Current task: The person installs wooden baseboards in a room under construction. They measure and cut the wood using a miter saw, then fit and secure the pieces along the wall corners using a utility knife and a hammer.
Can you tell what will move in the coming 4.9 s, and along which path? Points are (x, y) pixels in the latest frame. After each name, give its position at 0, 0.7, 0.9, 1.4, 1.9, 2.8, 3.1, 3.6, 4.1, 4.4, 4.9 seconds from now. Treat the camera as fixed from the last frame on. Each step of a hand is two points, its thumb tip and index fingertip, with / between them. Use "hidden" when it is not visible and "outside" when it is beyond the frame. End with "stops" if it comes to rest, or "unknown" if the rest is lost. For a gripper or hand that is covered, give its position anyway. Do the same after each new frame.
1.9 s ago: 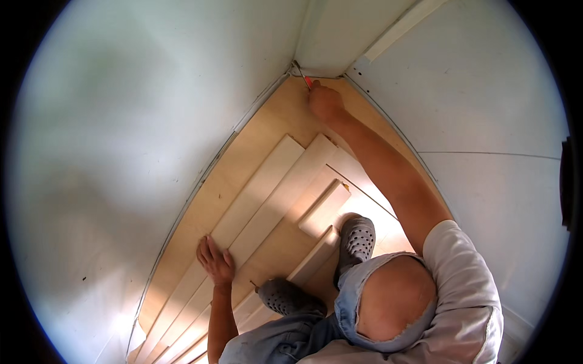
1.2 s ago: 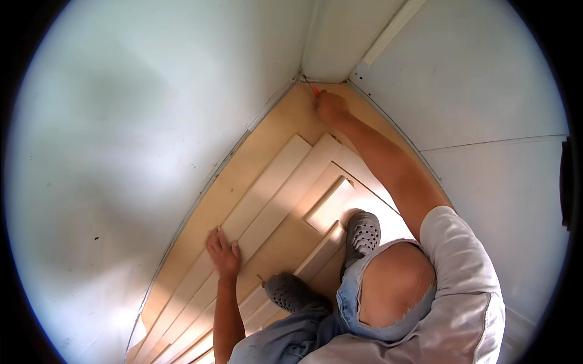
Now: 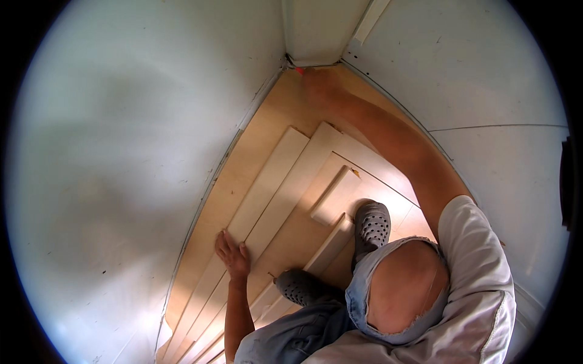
red utility knife: (301, 71) (314, 86) (309, 78) (302, 78) (305, 110) (305, 110) (305, 110) (311, 103) (347, 97) stops
long wooden baseboard: (241, 221) (241, 221) (241, 221) (241, 221) (241, 221) (241, 221) (238, 224) (236, 227) (223, 179) (223, 169) (223, 172)
left hand: (242, 243)/(225, 231) (240, 244)/(223, 232) (242, 243)/(225, 231) (242, 243)/(224, 231) (243, 243)/(225, 232) (243, 243)/(224, 231) (241, 246)/(222, 233) (229, 243)/(220, 238) (223, 193)/(214, 190) (219, 188)/(211, 186) (224, 191)/(216, 185)
right hand: (305, 82)/(312, 82) (302, 79)/(316, 89) (309, 84)/(319, 87) (309, 83)/(311, 83) (299, 82)/(301, 73) (291, 72)/(291, 72) (322, 85)/(325, 82) (327, 108)/(329, 100) (268, 108)/(278, 108) (257, 98)/(269, 102) (261, 97)/(271, 104)

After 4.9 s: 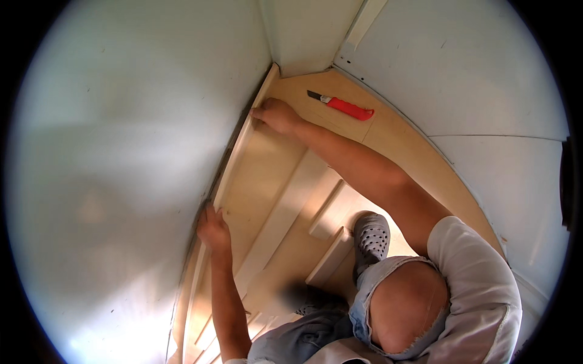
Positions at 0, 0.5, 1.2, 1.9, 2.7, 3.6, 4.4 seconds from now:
long wooden baseboard: (217, 196) (213, 196) (197, 231) (191, 243) (197, 222) (199, 212) (197, 213)
short wooden baseboard piece: (332, 209) (332, 209) (332, 209) (332, 209) (330, 220) (305, 70) (303, 71)
left hand: (220, 209)/(212, 205) (214, 201)/(205, 196) (194, 230)/(203, 231) (199, 212)/(202, 223) (189, 230)/(202, 235) (188, 235)/(203, 239) (186, 237)/(201, 241)
right hand: (251, 111)/(262, 116) (251, 103)/(260, 112) (251, 100)/(260, 108) (282, 77)/(277, 82) (348, 208)/(338, 194) (327, 68)/(332, 61) (307, 74)/(302, 65)

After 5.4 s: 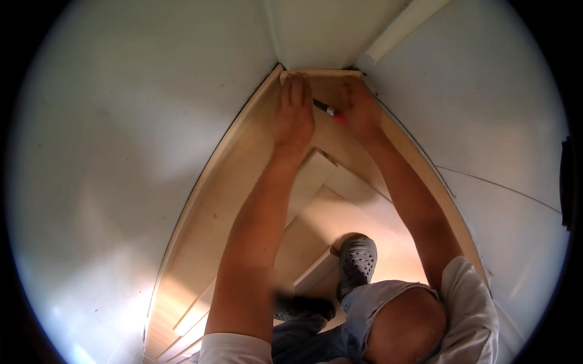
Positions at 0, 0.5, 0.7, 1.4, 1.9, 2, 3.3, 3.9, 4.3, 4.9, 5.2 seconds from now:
left hand: (304, 104)/(306, 78) (310, 103)/(308, 77) (313, 103)/(310, 77) (308, 106)/(309, 77) (301, 104)/(305, 78) (302, 104)/(305, 77) (303, 104)/(306, 77) (306, 102)/(306, 78) (313, 106)/(305, 86) (317, 111)/(309, 90) (317, 111)/(308, 91)
right hand: (340, 92)/(344, 82) (352, 82)/(362, 84) (354, 83)/(363, 84) (353, 87)/(360, 85) (355, 87)/(360, 89) (354, 87)/(360, 89) (357, 89)/(360, 88) (337, 86)/(328, 91) (297, 78)/(299, 78) stops

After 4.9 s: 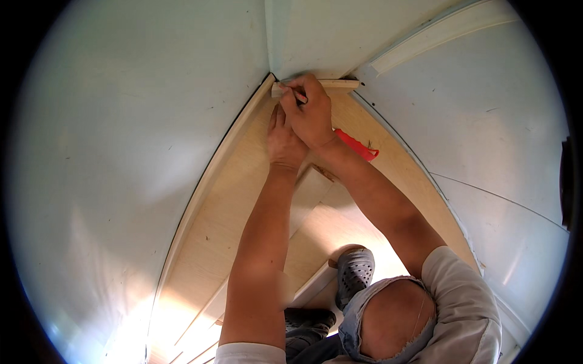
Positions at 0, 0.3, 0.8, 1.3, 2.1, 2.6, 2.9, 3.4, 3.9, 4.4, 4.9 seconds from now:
short wooden baseboard piece: (321, 86) (320, 85) (320, 85) (320, 86) (316, 85) (312, 85) (313, 86) (317, 82) (307, 119) (238, 300) (248, 306)
medium-length wooden baseboard: (369, 217) (369, 217) (369, 217) (369, 217) (369, 217) (369, 217) (369, 217) (437, 251) (431, 263) (428, 268) (454, 256)
small red pencil: (296, 93) (295, 92) (295, 93) (295, 94) (340, 103) (362, 102) (370, 116) (388, 199) (387, 198) (396, 195) (435, 181)
left hand: (309, 123)/(300, 101) (309, 123)/(299, 101) (310, 123)/(299, 102) (310, 123)/(299, 102) (301, 116)/(300, 91) (291, 118)/(298, 89) (292, 119)/(298, 89) (291, 105)/(301, 79) (276, 133)/(278, 120) (235, 310)/(223, 298) (248, 307)/(235, 302)
right hand: (287, 89)/(293, 87) (286, 92)/(292, 89) (287, 92)/(293, 89) (287, 95)/(292, 90) (327, 96)/(329, 90) (354, 94)/(358, 90) (362, 114)/(363, 108) (381, 214)/(384, 200) (377, 214)/(383, 200) (387, 217)/(394, 203) (420, 193)/(428, 182)

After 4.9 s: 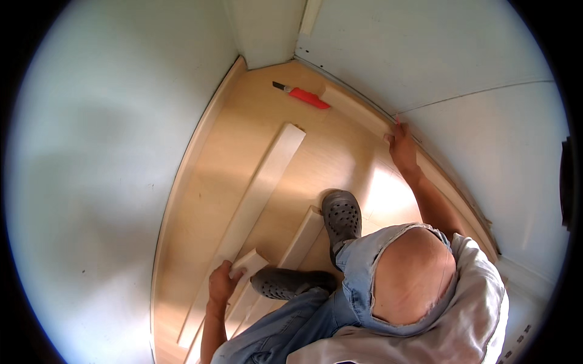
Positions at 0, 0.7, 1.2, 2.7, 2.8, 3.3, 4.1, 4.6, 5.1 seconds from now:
short wooden baseboard piece: (244, 270) (247, 270) (251, 265) (249, 261) (248, 258) (240, 297) outside outside hidden
medium-length wooden baseboard: (424, 159) (415, 142) (412, 139) (397, 136) (401, 136) (434, 175) hidden hidden hidden
small red pencil: (398, 121) (371, 86) (372, 86) (422, 144) (424, 143) (429, 160) hidden hidden hidden
left hand: (244, 271)/(232, 268) (241, 267)/(234, 271) (245, 263)/(238, 267) (249, 265)/(240, 259) (248, 266)/(240, 259) (194, 312)/(187, 311) outside outside unknown
right hand: (388, 135)/(392, 123) (362, 96)/(363, 87) (363, 97)/(365, 88) (413, 154)/(420, 144) (412, 154)/(419, 143) (421, 180)/(424, 172) unknown

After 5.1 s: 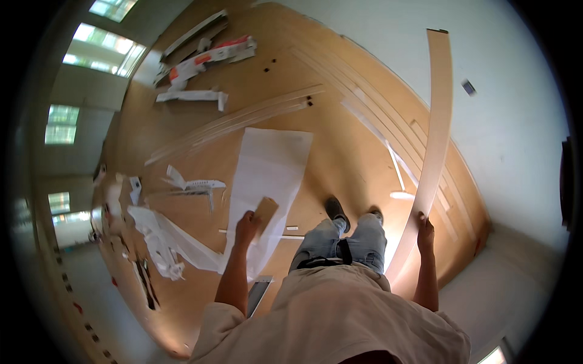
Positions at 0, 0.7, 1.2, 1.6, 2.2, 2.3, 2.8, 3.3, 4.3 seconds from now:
short wooden baseboard piece: (262, 217) (282, 248) (216, 213) (147, 160) (127, 142) (124, 139) (113, 129) (113, 108) (114, 77)
medium-length wooden baseboard: (431, 177) (346, 59) (234, 84) (181, 88) (133, 81) (138, 84) (131, 78) (120, 67) (129, 47)
left hand: (262, 212)/(255, 212) (278, 245)/(281, 252) (216, 204)/(219, 213) (146, 162)/(148, 162) (150, 160)/(153, 165) (147, 154)/(150, 158) (113, 129)/(114, 131) (120, 125)/(121, 127) (113, 77)/(113, 79)
right hand: (424, 210)/(422, 209) (351, 84)/(360, 96) (257, 102)/(267, 97) (194, 100)/(207, 99) (141, 89)/(149, 90) (146, 90)/(155, 90) (134, 84)/(143, 84) (120, 72)/(127, 72) (128, 48)/(133, 48)

